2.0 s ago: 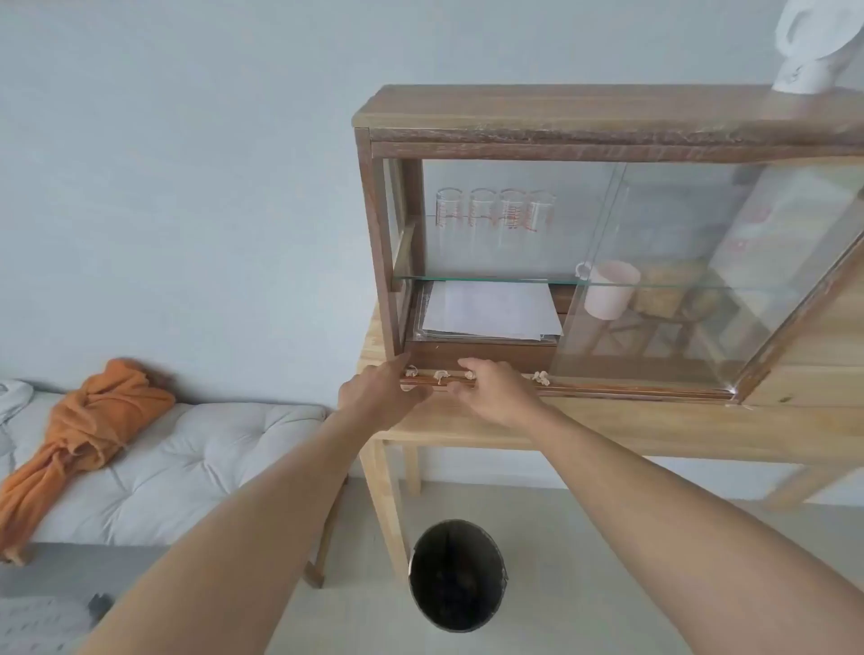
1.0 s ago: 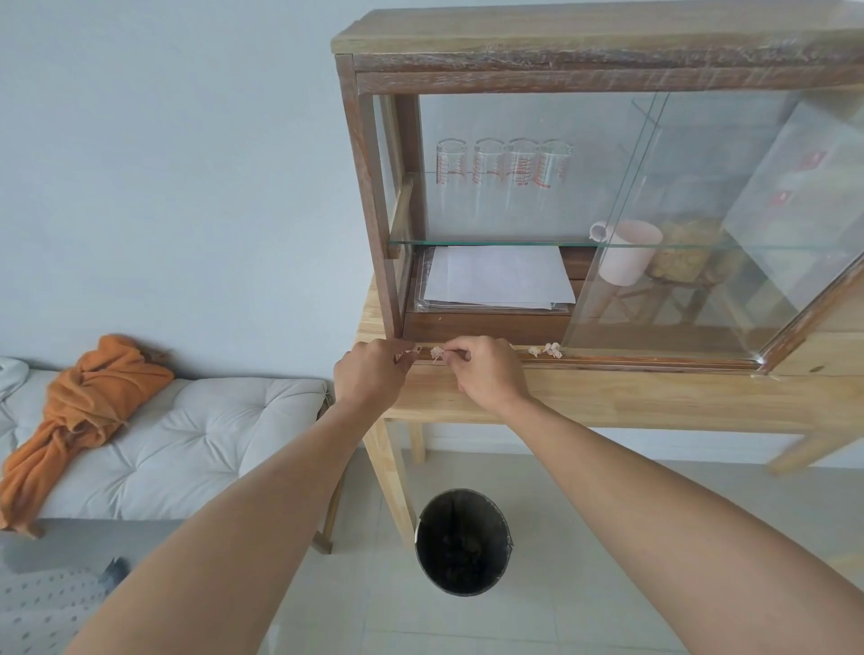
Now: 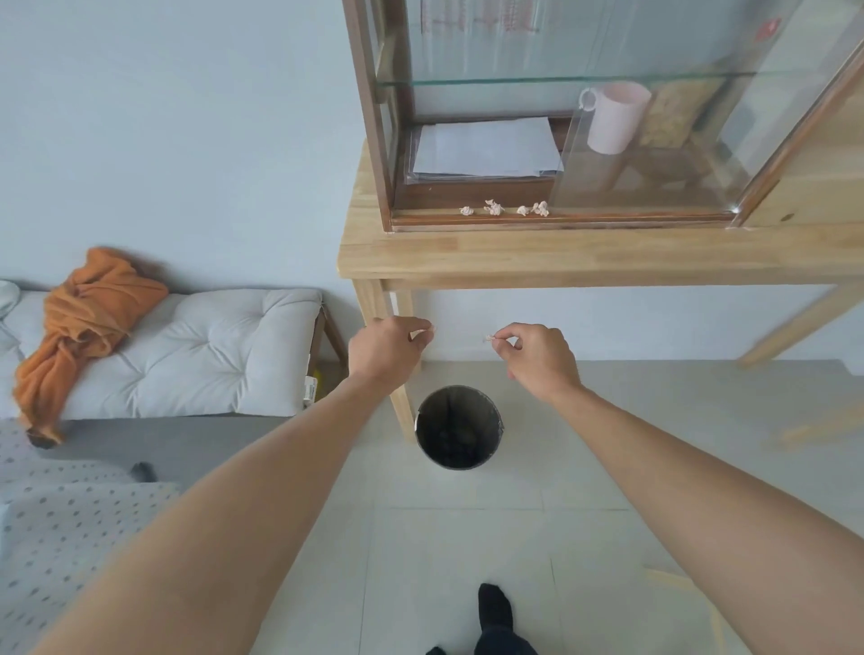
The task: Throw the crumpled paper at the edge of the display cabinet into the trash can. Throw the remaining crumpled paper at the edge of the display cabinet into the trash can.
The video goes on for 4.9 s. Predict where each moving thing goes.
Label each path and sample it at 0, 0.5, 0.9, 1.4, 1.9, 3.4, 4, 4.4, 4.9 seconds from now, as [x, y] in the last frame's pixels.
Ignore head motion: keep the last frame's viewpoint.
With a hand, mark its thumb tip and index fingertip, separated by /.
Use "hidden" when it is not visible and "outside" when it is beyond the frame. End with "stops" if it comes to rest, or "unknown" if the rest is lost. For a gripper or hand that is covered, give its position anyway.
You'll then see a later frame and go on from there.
small crumpled paper ball: [417, 334] [426, 387] [446, 403] hidden hidden hidden hidden hidden hidden
small crumpled paper ball: [491, 339] [480, 395] [481, 412] hidden hidden hidden hidden hidden hidden
small crumpled paper ball: [466, 211] [466, 211] [466, 211] [466, 211] [466, 211] [459, 214] [466, 261] [463, 314] [449, 362]
small crumpled paper ball: [493, 207] [493, 207] [493, 207] [493, 207] [493, 207] [493, 200] [509, 241] [509, 305] [492, 360]
left hand: [427, 326]/[432, 323] [434, 379]/[435, 378] [444, 400]/[449, 402] [447, 393]/[439, 382] [435, 343]/[426, 325] [473, 204]/[466, 211] [476, 253]/[473, 251] [466, 310]/[467, 308] [455, 357]/[454, 358]
right hand: [496, 337]/[492, 346] [491, 393]/[488, 402] [489, 409]/[485, 416] [485, 395]/[487, 390] [483, 339]/[487, 330] [496, 202]/[491, 208] [510, 243]/[505, 250] [510, 305]/[507, 310] [493, 359]/[492, 362]

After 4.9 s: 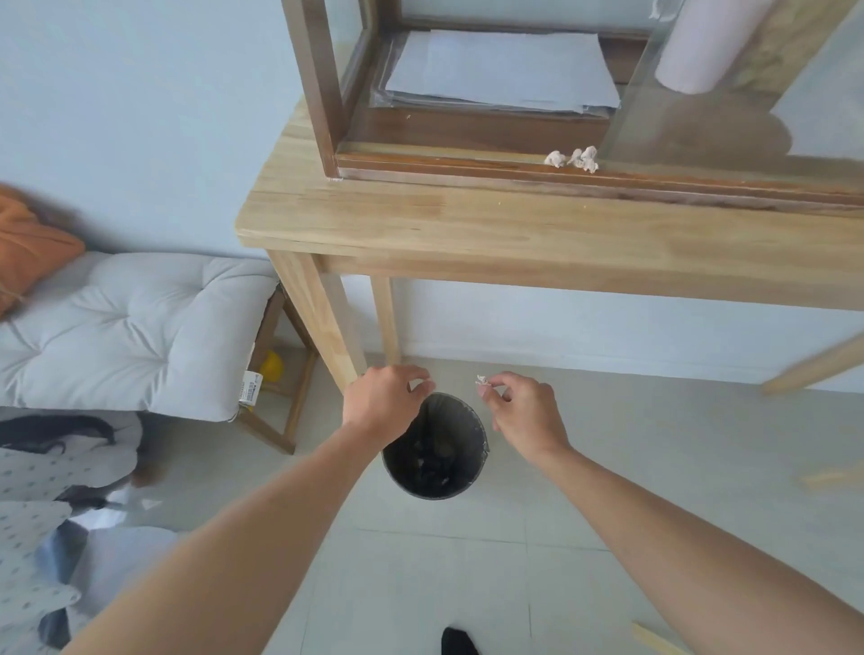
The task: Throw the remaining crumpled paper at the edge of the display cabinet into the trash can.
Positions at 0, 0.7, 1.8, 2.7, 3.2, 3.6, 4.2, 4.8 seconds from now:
small crumpled paper ball: [555, 159] [555, 159] [555, 159] [555, 159] [524, 169] [487, 242] [445, 339] [419, 383]
small crumpled paper ball: [585, 159] [585, 159] [585, 159] [584, 153] [585, 160] [562, 224] [513, 345] [465, 396]
left hand: [430, 374]/[429, 374] [431, 395]/[425, 379] [497, 261]/[486, 221] [557, 156]/[561, 141] [544, 157]/[542, 159] [501, 225]/[496, 220] [447, 330]/[447, 323] [426, 376]/[427, 373]
right hand: [483, 382]/[482, 385] [480, 398]/[487, 389] [589, 254]/[588, 246] [598, 161]/[581, 129] [605, 153]/[590, 158] [586, 222]/[566, 224] [523, 344]/[512, 343] [474, 392]/[468, 391]

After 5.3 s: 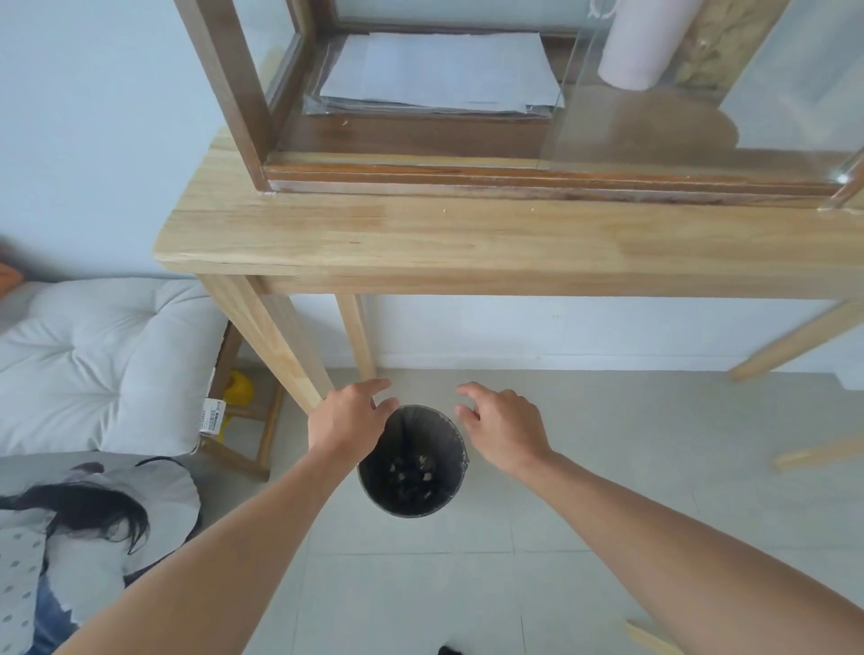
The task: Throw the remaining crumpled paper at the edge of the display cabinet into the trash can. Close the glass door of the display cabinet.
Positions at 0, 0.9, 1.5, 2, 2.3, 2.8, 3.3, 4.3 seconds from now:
sliding glass cabinet door: [729, 68] [729, 68] [729, 68] [721, 61] [683, 62] [586, 60] [575, 65] [448, 61]
left hand: [396, 393]/[388, 376] [338, 181]/[332, 145] [295, 56]/outside [315, 90]/outside [305, 121]/outside [284, 120]/outside [281, 117]/outside [280, 107]/outside
right hand: [461, 402]/[459, 386] [590, 220]/[576, 193] outside [707, 32]/outside [647, 29]/outside outside outside [331, 4]/outside

